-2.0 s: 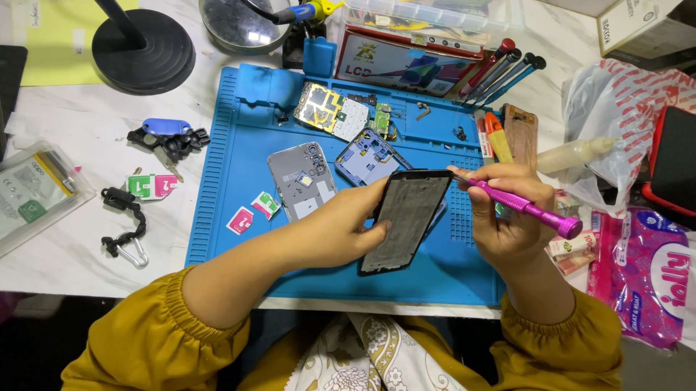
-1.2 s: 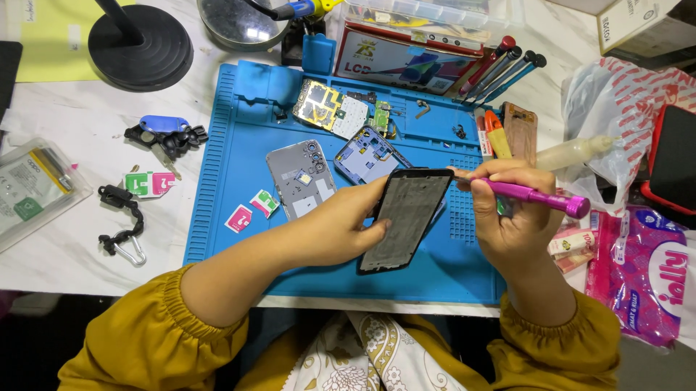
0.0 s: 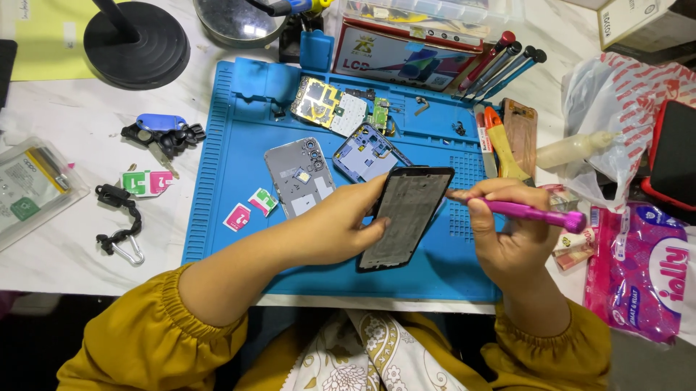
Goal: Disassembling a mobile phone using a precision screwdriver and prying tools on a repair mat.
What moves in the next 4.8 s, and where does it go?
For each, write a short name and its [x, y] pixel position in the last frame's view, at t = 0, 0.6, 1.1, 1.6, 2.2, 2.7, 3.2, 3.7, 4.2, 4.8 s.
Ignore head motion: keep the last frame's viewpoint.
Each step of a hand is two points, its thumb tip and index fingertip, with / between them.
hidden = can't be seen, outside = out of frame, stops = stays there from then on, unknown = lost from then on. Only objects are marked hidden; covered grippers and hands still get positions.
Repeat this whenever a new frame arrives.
magenta precision screwdriver: [519, 210] [513, 212] [486, 220] [501, 232] [483, 239] [454, 256] [467, 266] [452, 269] [471, 274] [464, 286]
left hand: [385, 218]/[407, 169] [386, 218]/[408, 170] [385, 217]/[407, 173] [382, 219]/[405, 173] [381, 218]/[403, 173] [380, 217]/[404, 171] [380, 214]/[404, 170] [388, 228]/[407, 199] [382, 220]/[407, 176] [383, 220]/[407, 174]
right hand: [470, 199]/[487, 200] [469, 196]/[486, 196] [449, 214]/[463, 217] [459, 223]/[473, 224] [442, 227]/[457, 231] [421, 256]/[433, 258] [430, 257]/[444, 260] [423, 266]/[434, 264] [438, 263]/[452, 266] [428, 268]/[443, 271]

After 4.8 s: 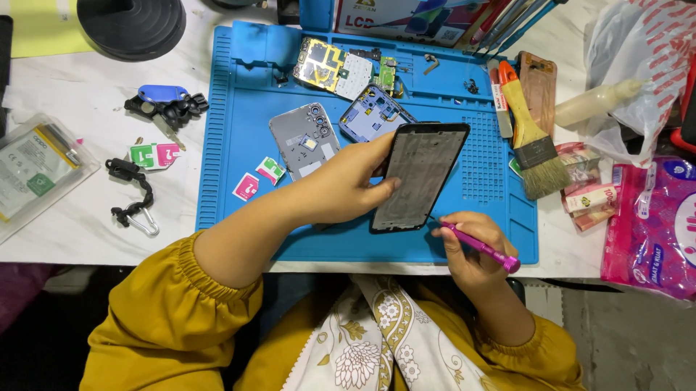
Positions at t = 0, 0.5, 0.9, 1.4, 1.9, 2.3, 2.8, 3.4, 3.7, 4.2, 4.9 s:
magenta precision screwdriver: [478, 244] [472, 234] [461, 255] [469, 232] [472, 232] [469, 231] [477, 232] [468, 235] [501, 233] [534, 206] [536, 202]
left hand: [393, 179]/[416, 131] [393, 183]/[419, 136] [391, 178]/[416, 130] [395, 178]/[423, 135] [392, 178]/[419, 136] [393, 178]/[419, 137] [394, 180]/[419, 132] [393, 179]/[418, 133] [392, 179]/[416, 138] [394, 186]/[420, 155] [394, 189]/[421, 160]
right hand: [440, 229]/[456, 230] [432, 229]/[447, 231] [430, 232]/[443, 234] [433, 223]/[445, 227] [437, 224]/[449, 226] [432, 226]/[445, 226] [438, 230]/[450, 229] [430, 228]/[442, 228] [462, 218]/[480, 216] [493, 180]/[521, 181] [496, 172]/[525, 173]

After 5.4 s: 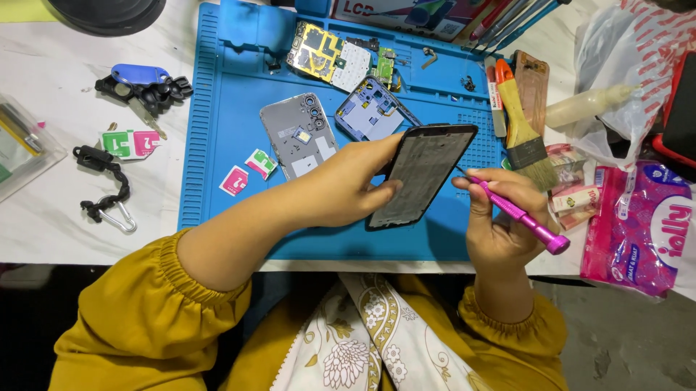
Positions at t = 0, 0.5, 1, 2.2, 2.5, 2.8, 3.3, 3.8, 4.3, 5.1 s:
magenta precision screwdriver: [515, 211] [473, 228] [465, 221] [494, 194] [479, 207] [454, 221] [452, 222] [454, 218] [454, 221] [433, 237]
left hand: [396, 180]/[426, 135] [395, 177]/[427, 134] [397, 181]/[428, 142] [396, 189]/[424, 143] [401, 186]/[431, 148] [390, 153]/[411, 137] [387, 154]/[406, 141] [388, 156]/[405, 143] [400, 161]/[420, 153] [398, 157]/[417, 144]
right hand: [474, 184]/[490, 189] [435, 219]/[449, 222] [429, 221]/[439, 223] [450, 173]/[467, 175] [432, 187]/[450, 190] [411, 205]/[425, 208] [412, 207]/[426, 208] [414, 206]/[428, 206] [415, 208]/[429, 209] [390, 226]/[403, 226]

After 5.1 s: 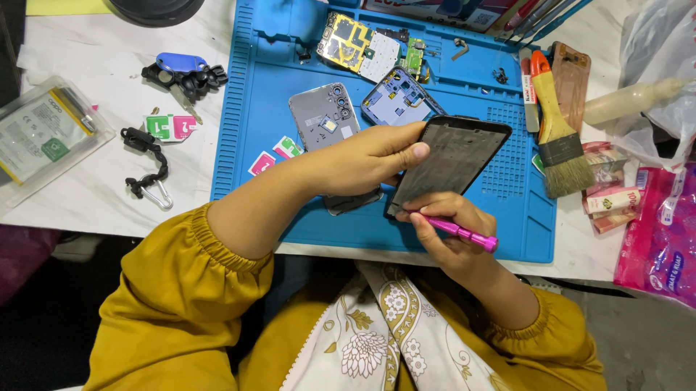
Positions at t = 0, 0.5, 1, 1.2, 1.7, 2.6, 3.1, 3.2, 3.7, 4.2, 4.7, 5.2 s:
magenta precision screwdriver: [452, 228] [459, 225] [460, 222] [463, 221] [461, 221] [468, 223] [468, 221] [468, 222] [451, 231] [457, 228] [449, 234] [444, 238]
left hand: [421, 147]/[441, 135] [417, 149]/[437, 139] [421, 147]/[437, 148] [419, 148]/[438, 149] [416, 146]/[434, 141] [414, 152]/[430, 157] [417, 153]/[434, 156] [415, 151]/[429, 156] [421, 151]/[437, 155] [416, 153]/[431, 156] [414, 150]/[432, 146] [417, 151]/[440, 142]
right hand: [410, 214]/[423, 216] [425, 210]/[437, 212] [423, 210]/[435, 211] [424, 209]/[437, 209] [423, 207]/[436, 208] [430, 210]/[443, 210] [429, 207]/[443, 207] [428, 207]/[440, 207] [408, 215]/[421, 217] [416, 214]/[427, 214] [407, 221]/[417, 222] [403, 223]/[413, 226]

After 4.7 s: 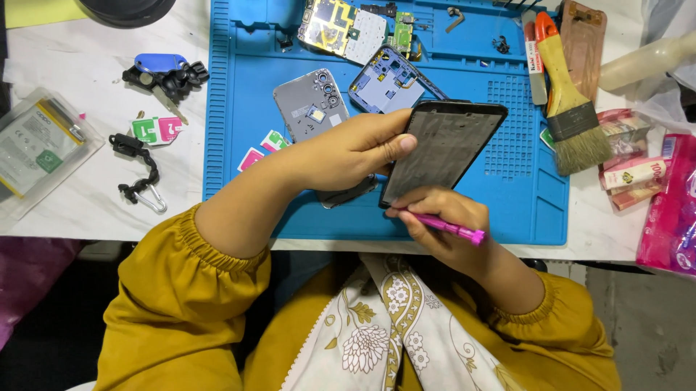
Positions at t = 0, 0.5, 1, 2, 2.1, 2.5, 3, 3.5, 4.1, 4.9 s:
magenta precision screwdriver: [443, 225] [439, 229] [432, 230] [452, 241] [479, 236] [487, 235] [493, 236] [487, 230] [465, 237] [461, 243]
left hand: [403, 136]/[425, 130] [405, 138]/[431, 126] [409, 133]/[436, 124] [408, 135]/[436, 128] [411, 136]/[439, 128] [408, 132]/[435, 126] [405, 134]/[432, 127] [408, 130]/[428, 133] [405, 138]/[433, 132] [406, 142]/[437, 126]
right hand: [397, 213]/[408, 214] [395, 215]/[406, 218] [387, 218]/[398, 219] [409, 221]/[419, 230] [433, 218]/[443, 226] [441, 213]/[452, 224] [448, 212]/[460, 221] [442, 213]/[452, 222] [419, 218]/[433, 225] [416, 217]/[431, 229]

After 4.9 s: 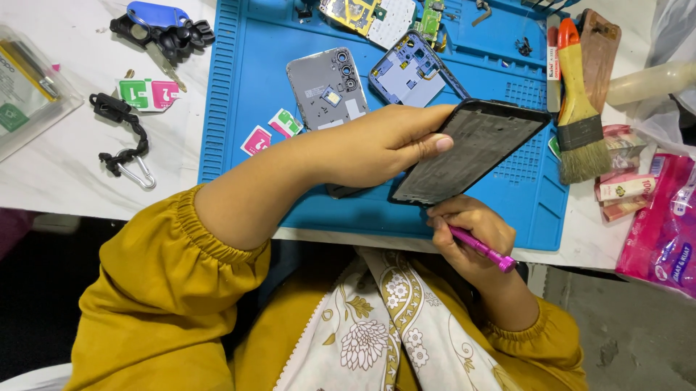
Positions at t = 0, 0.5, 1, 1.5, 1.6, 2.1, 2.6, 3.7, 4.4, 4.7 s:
magenta precision screwdriver: [477, 245] [491, 251] [495, 235] [496, 235] [505, 236] [510, 233] [495, 234] [507, 240] [517, 250] [503, 246]
right hand: [432, 215]/[447, 229] [454, 213]/[465, 234] [450, 212]/[464, 224] [451, 209]/[464, 222] [460, 210]/[472, 223] [465, 206]/[476, 223] [449, 213]/[462, 223] [466, 207]/[477, 224] [478, 216]/[487, 232] [465, 212]/[473, 229]

